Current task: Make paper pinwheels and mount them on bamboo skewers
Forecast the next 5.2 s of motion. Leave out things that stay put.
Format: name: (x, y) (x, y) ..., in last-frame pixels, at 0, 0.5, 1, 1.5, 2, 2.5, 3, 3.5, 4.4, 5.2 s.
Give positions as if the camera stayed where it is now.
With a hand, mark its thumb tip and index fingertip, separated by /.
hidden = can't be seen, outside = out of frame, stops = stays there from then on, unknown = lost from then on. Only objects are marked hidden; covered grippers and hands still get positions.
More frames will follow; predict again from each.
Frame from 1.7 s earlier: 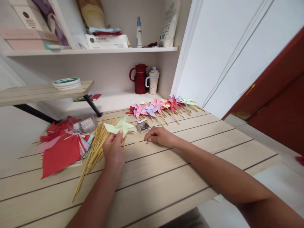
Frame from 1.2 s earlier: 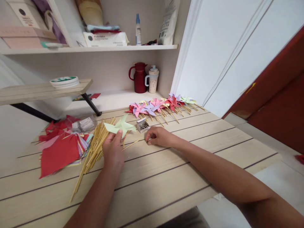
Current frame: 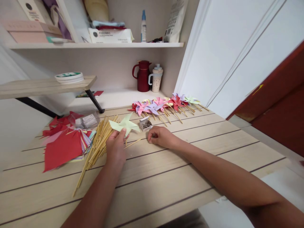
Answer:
light green paper pinwheel: (125, 125) (126, 126) (133, 127) (135, 130) (140, 130) (141, 129) (142, 130) (142, 130) (150, 132) (153, 140)
small metal pin: (149, 141) (149, 135) (146, 135) hidden hidden hidden hidden hidden hidden hidden
left hand: (127, 128)/(125, 126) (128, 128)/(126, 127) (135, 129)/(134, 128) (138, 131)/(137, 128) (142, 132)/(140, 130) (142, 133)/(141, 131) (143, 134)/(141, 130) (143, 133)/(141, 130) (138, 136)/(144, 135) (139, 138)/(147, 136)
right hand: (151, 141)/(149, 142) (148, 136)/(149, 136) (145, 134)/(146, 135) (145, 135)/(146, 136) (145, 135)/(147, 136) (145, 134)/(147, 137) (145, 134)/(147, 136) (146, 133)/(148, 134) (146, 136)/(146, 122) (149, 137)/(149, 137)

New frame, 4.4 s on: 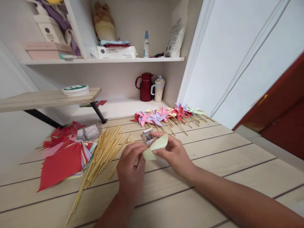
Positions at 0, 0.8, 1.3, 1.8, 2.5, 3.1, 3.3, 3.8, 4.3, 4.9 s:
light green paper pinwheel: (155, 148) (159, 158) (161, 158) (161, 154) (155, 148) (161, 155) (163, 158) (168, 162) (169, 165) (162, 152)
left hand: (143, 151)/(149, 151) (144, 154)/(153, 152) (143, 156)/(154, 153) (143, 153)/(151, 152) (147, 148)/(149, 148) (144, 154)/(152, 152) (147, 158)/(156, 156) (149, 161)/(159, 157) (150, 164)/(159, 159) (148, 151)/(156, 152)
right hand: (151, 152)/(151, 136) (154, 154)/(155, 153) (156, 152)/(156, 154) (156, 151)/(156, 151) (151, 151)/(153, 143) (156, 151)/(156, 151) (158, 153)/(156, 153) (160, 159)/(160, 146) (161, 164)/(161, 160) (160, 150)/(160, 150)

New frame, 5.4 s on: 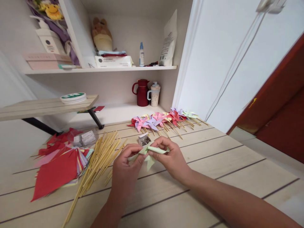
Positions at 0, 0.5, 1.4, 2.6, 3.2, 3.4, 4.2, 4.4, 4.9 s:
light green paper pinwheel: (150, 153) (152, 153) (161, 168) (158, 164) (146, 150) (147, 150) (159, 167) (159, 169) (157, 169)
left hand: (146, 152)/(145, 151) (141, 154)/(143, 155) (144, 165)/(152, 164) (141, 159)/(150, 159) (144, 151)/(143, 150) (144, 152)/(144, 151) (140, 162)/(152, 161) (140, 162)/(152, 162) (141, 164)/(152, 163)
right hand: (147, 152)/(153, 150) (149, 155)/(151, 149) (159, 161)/(154, 162) (157, 156)/(156, 159) (146, 155)/(151, 151) (147, 153)/(151, 151) (158, 160)/(156, 160) (157, 160)/(155, 161) (158, 159)/(154, 162)

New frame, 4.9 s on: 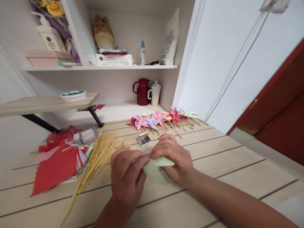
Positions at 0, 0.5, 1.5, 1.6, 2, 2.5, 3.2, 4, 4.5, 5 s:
light green paper pinwheel: (156, 167) (143, 146) (147, 147) (148, 149) (158, 171) (158, 168) (157, 142) (158, 139) (158, 139) (163, 133)
left hand: (140, 162)/(150, 160) (143, 150)/(142, 147) (144, 151)/(143, 150) (144, 152)/(144, 151) (141, 164)/(153, 164) (142, 162)/(155, 161) (112, 145)/(118, 141) (119, 153)/(119, 148) (108, 144)/(113, 141) (96, 138)/(95, 141)
right hand: (157, 157)/(153, 160) (148, 152)/(149, 147) (148, 149)/(151, 150) (149, 150)/(150, 149) (162, 162)/(155, 162) (162, 156)/(154, 161) (160, 139)/(159, 138) (157, 138)/(158, 138) (158, 137)/(159, 137) (164, 131)/(165, 131)

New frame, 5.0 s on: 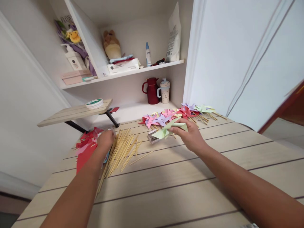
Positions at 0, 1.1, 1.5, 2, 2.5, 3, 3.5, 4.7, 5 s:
light green paper pinwheel: (168, 130) (166, 132) (166, 133) (166, 132) (165, 134) (164, 135) (165, 134) (162, 139) (164, 139)
left hand: (114, 136)/(113, 138) (119, 139)/(119, 140) (117, 144)/(117, 148) (128, 138)/(130, 139) (134, 141)/(132, 142) (133, 140)/(132, 143) (127, 137)/(129, 138) (122, 142)/(121, 142) (118, 141)/(119, 141)
right hand: (168, 128)/(169, 128) (167, 130)/(168, 130) (166, 131)/(168, 130) (166, 130)/(169, 130) (165, 132)/(168, 131) (165, 132)/(167, 132) (165, 133)/(167, 132) (163, 137)/(165, 136) (164, 136)/(165, 135)

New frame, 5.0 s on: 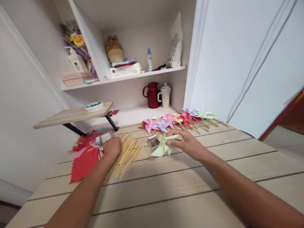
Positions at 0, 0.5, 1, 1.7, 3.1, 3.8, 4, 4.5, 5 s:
light green paper pinwheel: (165, 145) (166, 144) (178, 127) (170, 134) (161, 160) (164, 160) stops
bamboo skewer: hidden (124, 141) (164, 159) (160, 158) (153, 155) (156, 155) stops
left hand: (117, 145)/(117, 145) (123, 145)/(120, 153) (167, 166)/(164, 170) (166, 158)/(168, 162) (153, 164)/(158, 156) (154, 160)/(159, 158) (154, 161)/(159, 157) (154, 162)/(158, 157) (152, 162)/(157, 156)
right hand: (165, 143)/(166, 142) (167, 142)/(167, 139) (178, 126)/(177, 125) (169, 132)/(170, 132) (170, 154)/(163, 155) (171, 152)/(163, 153) stops

